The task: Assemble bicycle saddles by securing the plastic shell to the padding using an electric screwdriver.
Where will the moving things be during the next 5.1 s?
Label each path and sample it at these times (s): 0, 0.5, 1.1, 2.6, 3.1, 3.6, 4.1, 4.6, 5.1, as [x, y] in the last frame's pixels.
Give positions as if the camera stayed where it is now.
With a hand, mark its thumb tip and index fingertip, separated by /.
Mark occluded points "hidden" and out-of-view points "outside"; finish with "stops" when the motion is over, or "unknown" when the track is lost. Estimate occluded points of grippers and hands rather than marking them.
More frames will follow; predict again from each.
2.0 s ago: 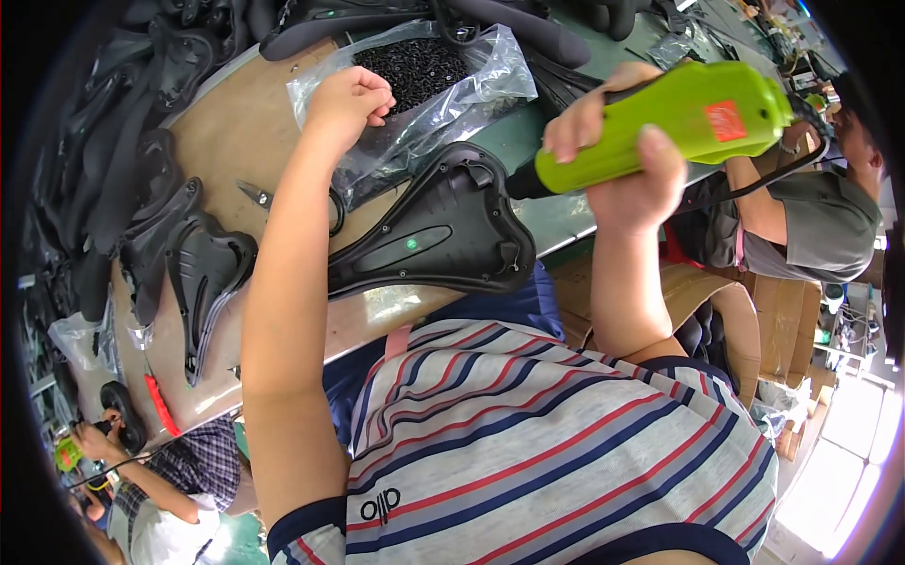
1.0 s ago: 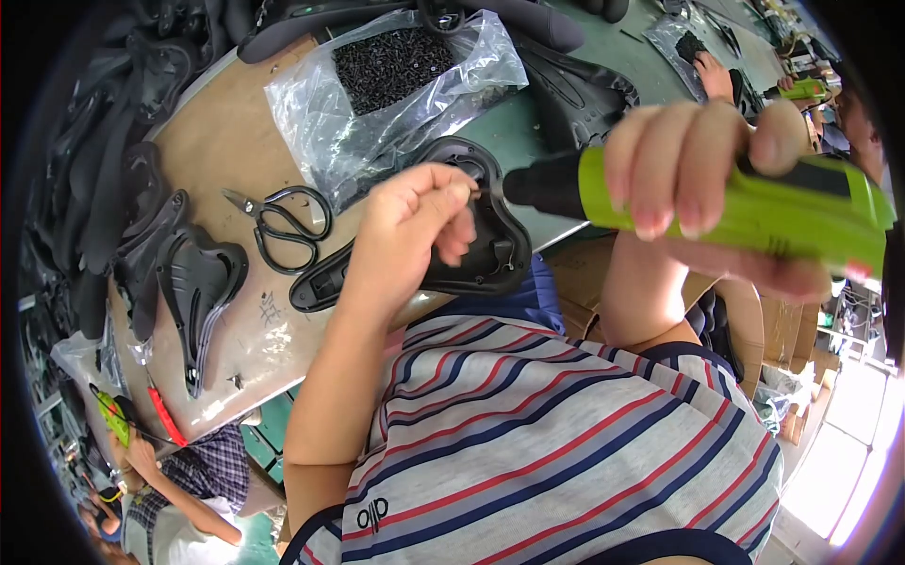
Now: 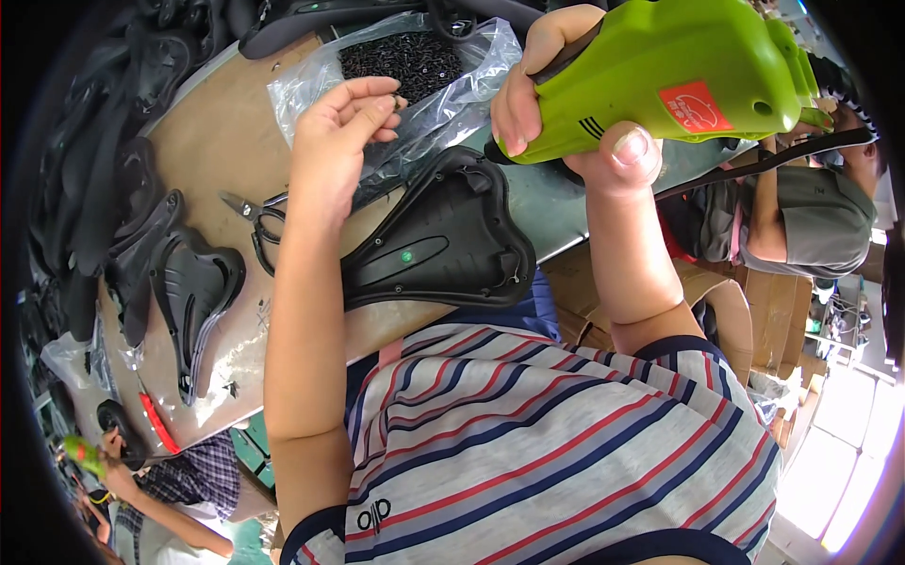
green electric screwdriver: [651, 82] [608, 60] [707, 138] [721, 297] [701, 312] [713, 246] [694, 212] [674, 269] [699, 157]
small black screw: [399, 103] [503, 239] [481, 214] hidden hidden hidden hidden hidden hidden
small black screw: hidden hidden hidden hidden hidden [486, 231] [473, 235] [468, 200] [503, 139]
left hand: [388, 96]/[396, 90] [499, 232]/[505, 230] [471, 205]/[485, 212] [491, 235]/[481, 240] [493, 242]/[487, 238] [480, 216]/[478, 235] [464, 210]/[472, 245] [458, 183]/[466, 216] [445, 156]/[416, 139]
right hand: [638, 152]/[537, 48] [610, 124]/[509, 43] [830, 199]/[759, 82] [739, 385]/[694, 253] [656, 396]/[618, 311] [809, 363]/[799, 242] [814, 290]/[775, 174] [756, 391]/[765, 261] [795, 204]/[764, 134]

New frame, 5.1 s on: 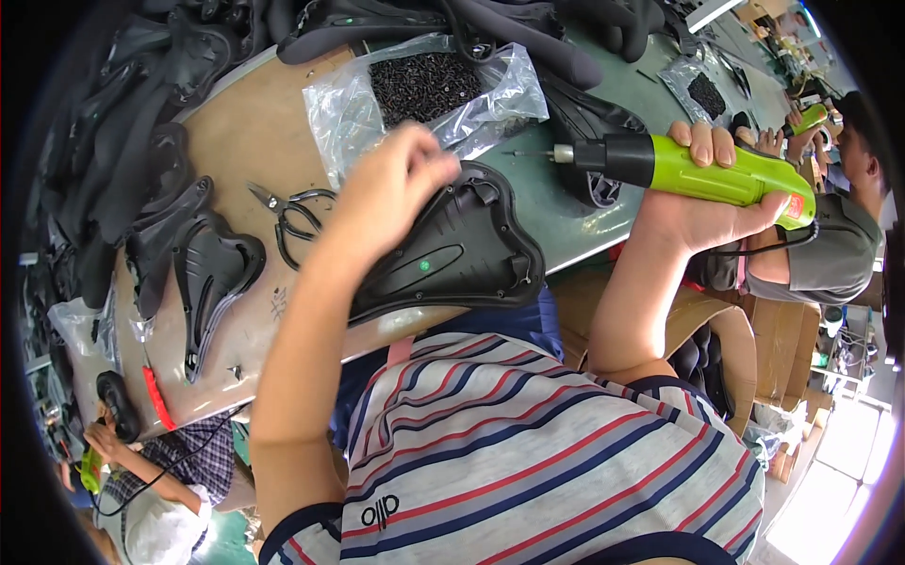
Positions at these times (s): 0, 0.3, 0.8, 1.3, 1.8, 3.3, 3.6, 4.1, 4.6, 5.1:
green electric screwdriver: [693, 169] [670, 133] [571, 83] [583, 84] [604, 90] [600, 84] [608, 92] [678, 145] [657, 135] [674, 138]
black bicycle saddle with fitted shell: [450, 254] [430, 264] hidden hidden hidden hidden hidden hidden hidden hidden
black padded bicycle saddle: [361, 28] [361, 28] [361, 28] [361, 28] [361, 28] [376, 18] outside [435, 259] [439, 271] [439, 271]
black slotted plastic saddle shell: [215, 275] [215, 275] [215, 275] [215, 275] [215, 275] [215, 275] [215, 275] [215, 275] [209, 279] [211, 250]
small black screw: [509, 154] [495, 138] hidden hidden hidden hidden hidden hidden hidden hidden
left hand: [455, 169]/[429, 152] [402, 233]/[376, 210] [226, 517]/[208, 504] [217, 564]/[206, 557] [293, 123]/[284, 96] [351, 36]/[365, 18] outside [358, 278]/[367, 266] [214, 345]/[177, 306] [222, 348]/[174, 294]
right hand: [788, 211]/[753, 143] [760, 150]/[713, 102] [649, 71]/[587, 40] [647, 80]/[584, 51] [656, 100]/[584, 65] [653, 99]/[579, 68] [674, 104]/[610, 70] [751, 173]/[717, 117] [748, 167]/[703, 98] [771, 179]/[720, 102]

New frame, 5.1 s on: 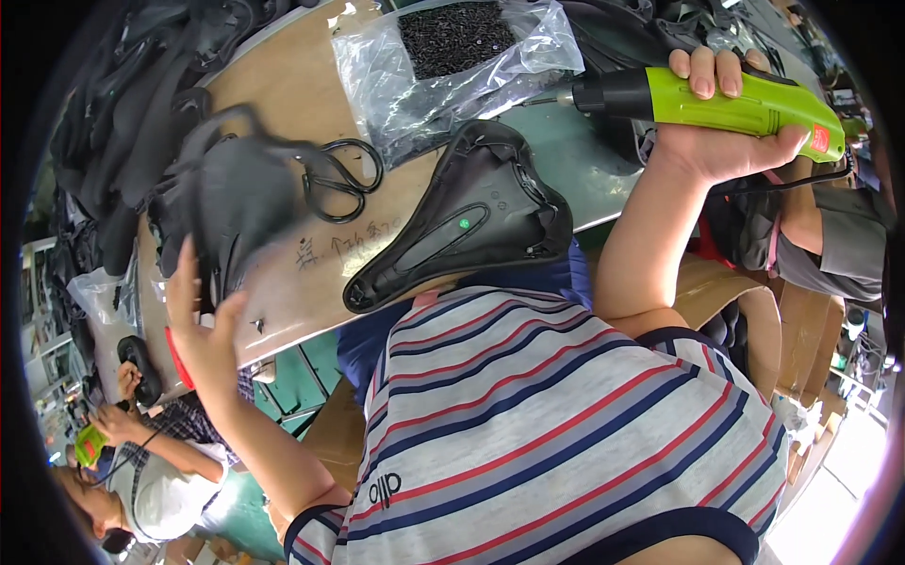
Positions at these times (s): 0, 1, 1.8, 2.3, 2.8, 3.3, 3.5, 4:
green electric screwdriver: [714, 102] [601, 21] [433, 50] [456, 35] [556, 12] [558, 11] [514, 23] [491, 42]
black padded bicycle saddle: [474, 219] [474, 218] [467, 227] [474, 207] [463, 204] [478, 203] [482, 198] [467, 221]
black slotted plastic saddle shell: [240, 198] [474, 218] [462, 228] [468, 208] [455, 206] [477, 202] [484, 195] [469, 218]
left hand: [246, 294]/[200, 240] [525, 272]/[517, 210] [378, 279]/[347, 280] [379, 238]/[350, 234] [389, 253]/[338, 234] [370, 243]/[355, 235] [371, 237]/[363, 230] [410, 243]/[385, 222]
right hand: [809, 155]/[758, 71] [744, 5]/outside outside outside outside outside outside [516, 5]/[462, 19]

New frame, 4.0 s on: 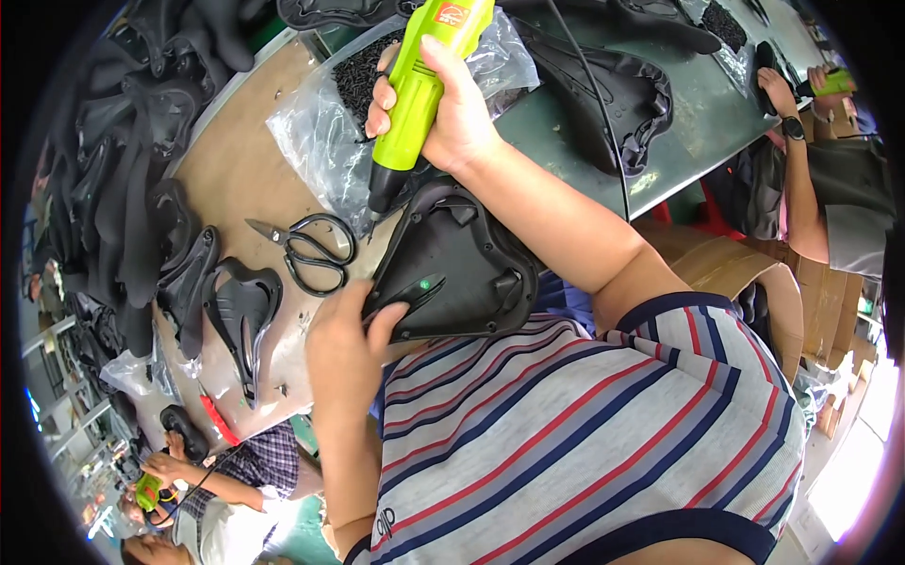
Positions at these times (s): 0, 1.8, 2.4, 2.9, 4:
green electric screwdriver: [421, 88] [367, 150] [353, 180] [347, 191] [427, 47]
black padded bicycle saddle: [445, 275] [430, 318] [411, 334] [401, 306] [401, 306]
black slotted plastic saddle shell: [445, 275] [442, 308] [424, 317] [327, 332] [309, 233]
left hand: [394, 310]/[367, 293] [405, 339]/[392, 328] [376, 348]/[358, 348] [315, 379]/[319, 394] [287, 311]/[271, 311]
right hand: [434, 37]/[384, 67] [373, 76]/[343, 114] [342, 129]/[328, 158] [327, 156]/[320, 181] [429, 11]/[404, 27]

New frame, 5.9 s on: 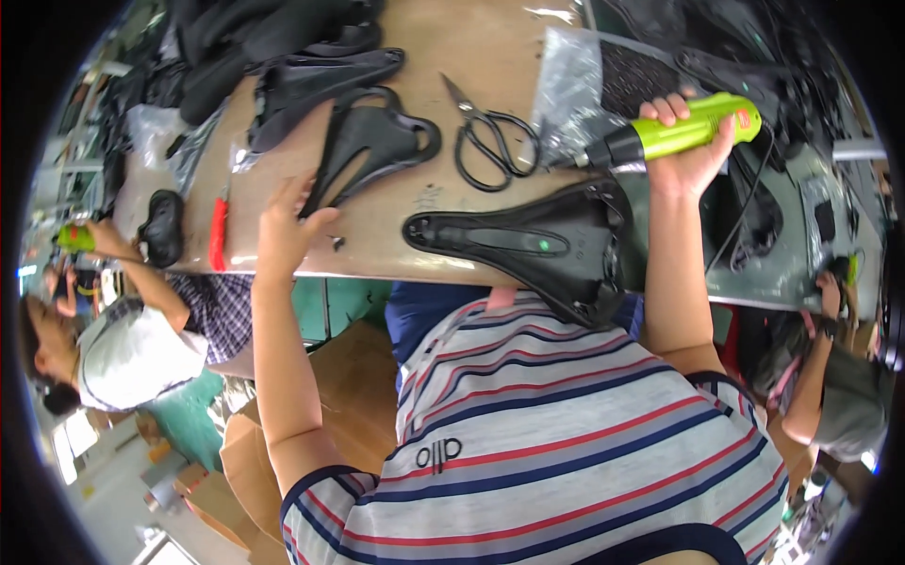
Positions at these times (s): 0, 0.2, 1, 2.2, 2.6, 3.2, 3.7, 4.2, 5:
green electric screwdriver: [676, 131] [715, 152] [758, 197] [684, 109] [728, 107] [659, 100] [639, 109] [593, 145] [546, 155]
black padded bicycle saddle: [542, 244] [542, 244] [544, 245] [551, 243] [597, 249] [591, 256] [591, 252] [588, 253] [581, 255]
black slotted plastic saddle shell: [365, 148] [341, 138] [559, 243] [554, 242] [599, 248] [592, 253] [588, 249] [584, 252] [577, 256]
small black screw: hidden hidden hidden [507, 144] [531, 112] [507, 147] hidden hidden hidden
left hand: [331, 211]/[311, 168] [295, 207]/[278, 170] [559, 351]/[598, 289] [535, 222]/[538, 191] [598, 228]/[601, 204] [512, 226]/[473, 198] [512, 222]/[479, 209] [514, 221]/[484, 206] [493, 206]/[491, 216]
right hand: [738, 124]/[693, 100] [783, 161]/[741, 118] [822, 216]/[797, 174] [782, 100]/[729, 67] [830, 113]/[790, 73] [738, 74]/[681, 48] [728, 106]/[600, 62] [650, 270]/[519, 122] [535, 284]/[449, 160]

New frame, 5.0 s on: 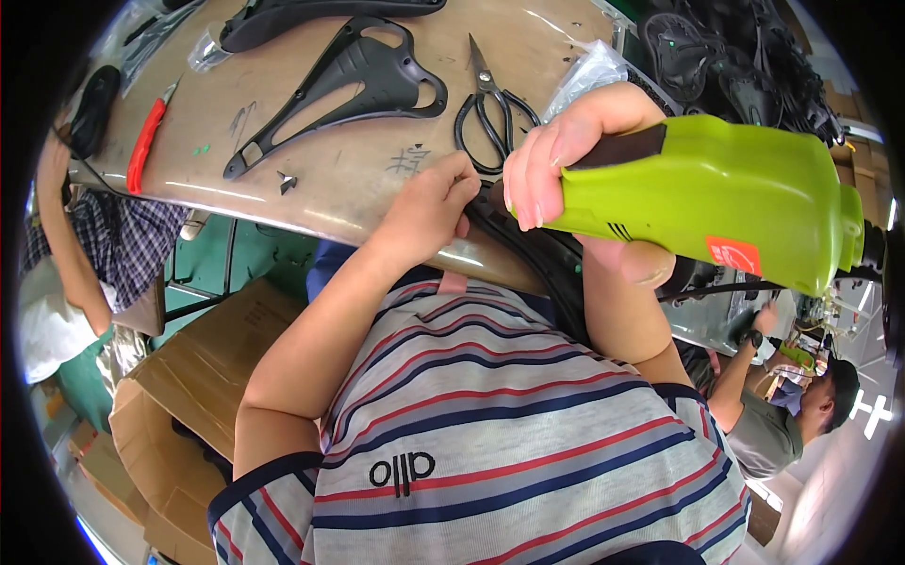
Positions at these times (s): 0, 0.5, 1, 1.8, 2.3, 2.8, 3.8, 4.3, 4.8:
green electric screwdriver: [693, 191] [654, 195] [807, 291] [768, 287] [773, 321] [758, 334] [757, 355] [651, 313] [648, 317]
black padded bicycle saddle: [554, 261] [545, 269] [560, 259] [612, 283] [612, 283] [612, 283] [586, 268] stops
black slotted plastic saddle shell: [554, 261] [545, 269] [560, 259] [612, 283] [612, 283] [612, 283] [586, 268] stops
left hand: [476, 188]/[470, 197] [476, 180]/[472, 188] [449, 183]/[431, 190] [622, 226]/[629, 207] [630, 261]/[638, 253] [615, 287]/[629, 267] [582, 327]/[602, 292] [573, 300]/[598, 287] [572, 297]/[597, 287]
right hand: [621, 302]/[563, 135] [536, 304]/[501, 168] [818, 384]/[852, 278] [793, 328]/[789, 265] [799, 381]/[812, 311] [784, 383]/[788, 318] [774, 386]/[758, 315] [659, 311]/[618, 299] [663, 312]/[611, 302]

